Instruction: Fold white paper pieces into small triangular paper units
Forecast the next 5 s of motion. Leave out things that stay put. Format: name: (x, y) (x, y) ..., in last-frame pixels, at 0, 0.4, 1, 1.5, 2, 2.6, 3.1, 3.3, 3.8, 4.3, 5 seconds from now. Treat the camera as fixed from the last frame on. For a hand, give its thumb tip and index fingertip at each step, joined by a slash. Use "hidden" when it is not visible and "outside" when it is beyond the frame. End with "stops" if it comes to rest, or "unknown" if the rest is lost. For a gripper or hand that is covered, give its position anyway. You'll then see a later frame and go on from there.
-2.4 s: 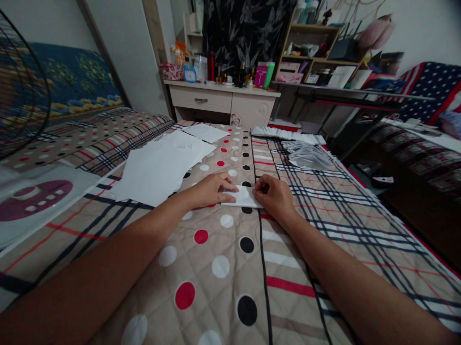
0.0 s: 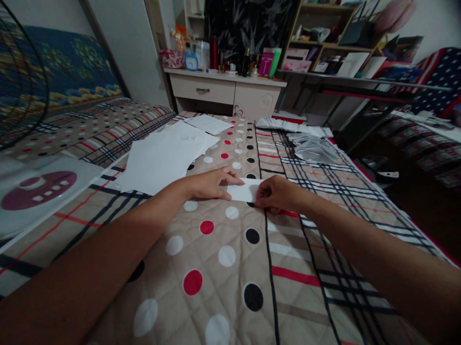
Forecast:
small folded white paper: (243, 190) (244, 186) (243, 189) (243, 189) (244, 189) (243, 189) (248, 188) (247, 186) (234, 193) (232, 181) (246, 173)
left hand: (230, 198)/(244, 185) (245, 209)/(247, 208) (222, 206)/(229, 203) (220, 202)/(223, 204) (230, 201)/(232, 196) (231, 201)/(233, 198) (226, 199)/(230, 191) (228, 201)/(228, 185) (244, 176)/(235, 181) (221, 151)/(210, 169) (235, 170)/(227, 183)
right hand: (255, 205)/(258, 205) (256, 205)/(259, 203) (254, 205)/(258, 203) (255, 205)/(259, 203) (254, 207)/(259, 203) (248, 206)/(254, 205) (265, 175)/(269, 175) (247, 182)/(253, 173) (236, 185)/(241, 177) (246, 174)/(250, 181) (247, 167)/(250, 166)

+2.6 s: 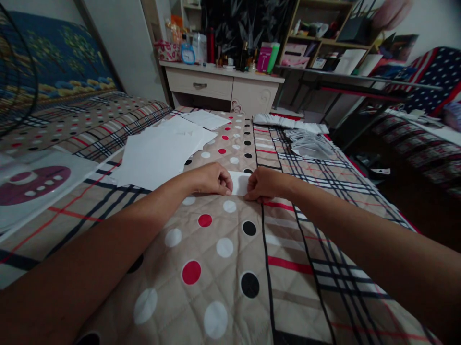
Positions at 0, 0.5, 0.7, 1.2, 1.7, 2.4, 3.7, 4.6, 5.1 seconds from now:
small folded white paper: (241, 184) (245, 183) (245, 181) (232, 187) (230, 176) (244, 168) (243, 197) (243, 180) (245, 174)
left hand: (229, 195)/(230, 193) (224, 194)/(228, 186) (226, 195)/(226, 180) (242, 171)/(233, 176) (219, 146)/(208, 164) (233, 165)/(225, 178) (233, 181)/(235, 185) (216, 164)/(215, 168) (241, 191)/(249, 173)
right hand: (246, 201)/(251, 199) (263, 170)/(267, 171) (245, 177)/(250, 169) (234, 179)/(238, 172) (243, 168)/(247, 176) (245, 162)/(247, 161) (247, 182)/(250, 183) (266, 172)/(268, 175) (264, 168)/(264, 170)

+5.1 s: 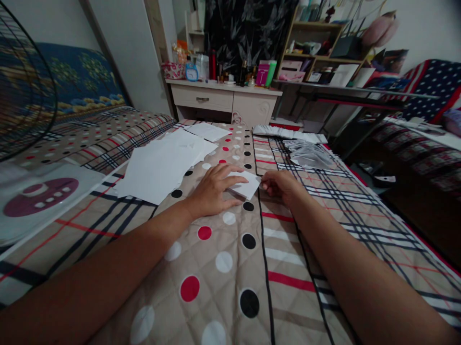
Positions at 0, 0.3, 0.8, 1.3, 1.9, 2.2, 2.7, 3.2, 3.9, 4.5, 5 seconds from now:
left hand: (241, 202)/(247, 184) (241, 198)/(244, 187) (241, 199)/(242, 184) (235, 187)/(240, 186) (238, 191)/(238, 189) (229, 183)/(235, 186) (238, 197)/(239, 188) (237, 196)/(238, 180) (230, 186)/(235, 186) (233, 198)/(249, 191) (230, 202)/(247, 204)

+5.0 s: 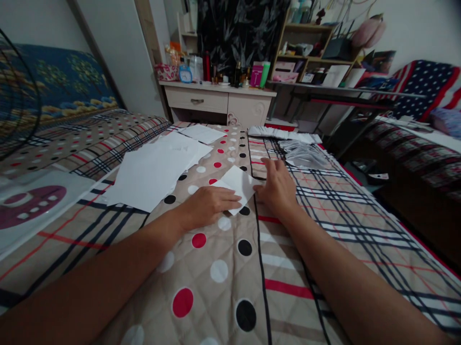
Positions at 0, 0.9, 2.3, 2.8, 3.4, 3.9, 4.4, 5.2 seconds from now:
left hand: (226, 207)/(242, 208) (234, 213)/(234, 218) (235, 207)/(232, 212) (238, 209)/(232, 215) (237, 209)/(233, 214) (232, 202)/(228, 206) (227, 197)/(214, 203) (226, 193)/(217, 201)
right hand: (257, 184)/(260, 163) (251, 205)/(250, 199) (262, 169)/(267, 170) (248, 197)/(250, 197) (247, 199)/(249, 199) stops

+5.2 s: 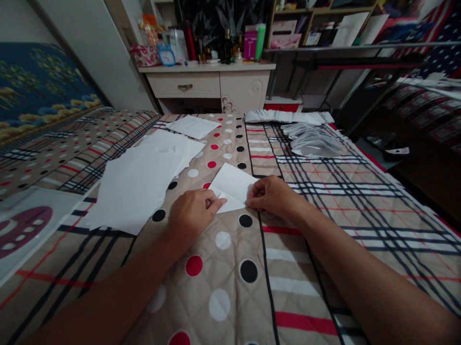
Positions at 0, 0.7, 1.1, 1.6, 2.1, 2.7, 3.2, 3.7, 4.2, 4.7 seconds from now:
left hand: (224, 199)/(214, 208) (224, 199)/(213, 208) (223, 200)/(213, 206) (229, 200)/(226, 201) (239, 201)/(228, 199) (226, 211)/(229, 200) (207, 211)/(216, 200) (212, 212)/(230, 209) (214, 194)/(227, 197) (213, 215)/(225, 204)
right hand: (249, 203)/(250, 205) (249, 203)/(250, 204) (248, 203)/(250, 204) (249, 203)/(251, 204) (248, 203)/(250, 205) (237, 206)/(251, 202) (247, 206)/(254, 203) (250, 180)/(252, 165) (261, 226)/(242, 216) (258, 200)/(240, 196)

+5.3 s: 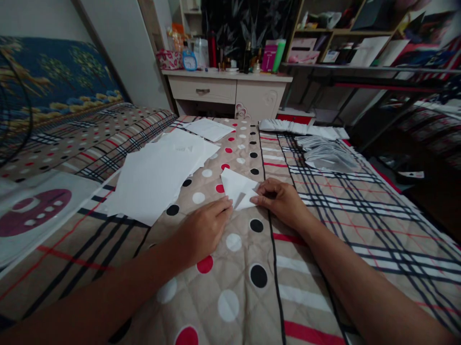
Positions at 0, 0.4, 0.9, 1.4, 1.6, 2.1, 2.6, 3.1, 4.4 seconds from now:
left hand: (225, 218)/(237, 210) (226, 217)/(236, 211) (227, 217)/(238, 211) (228, 218)/(237, 211) (229, 217)/(237, 212) (225, 216)/(236, 212) (222, 215)/(240, 211) (232, 215)/(238, 213) (235, 203)/(246, 204)
right hand: (251, 198)/(257, 199) (248, 192)/(255, 194) (248, 193)/(254, 194) (246, 192)/(250, 193) (246, 192)/(251, 193) (246, 192)/(252, 193) (247, 192)/(251, 193) (246, 192)/(252, 193) (266, 197)/(268, 194)

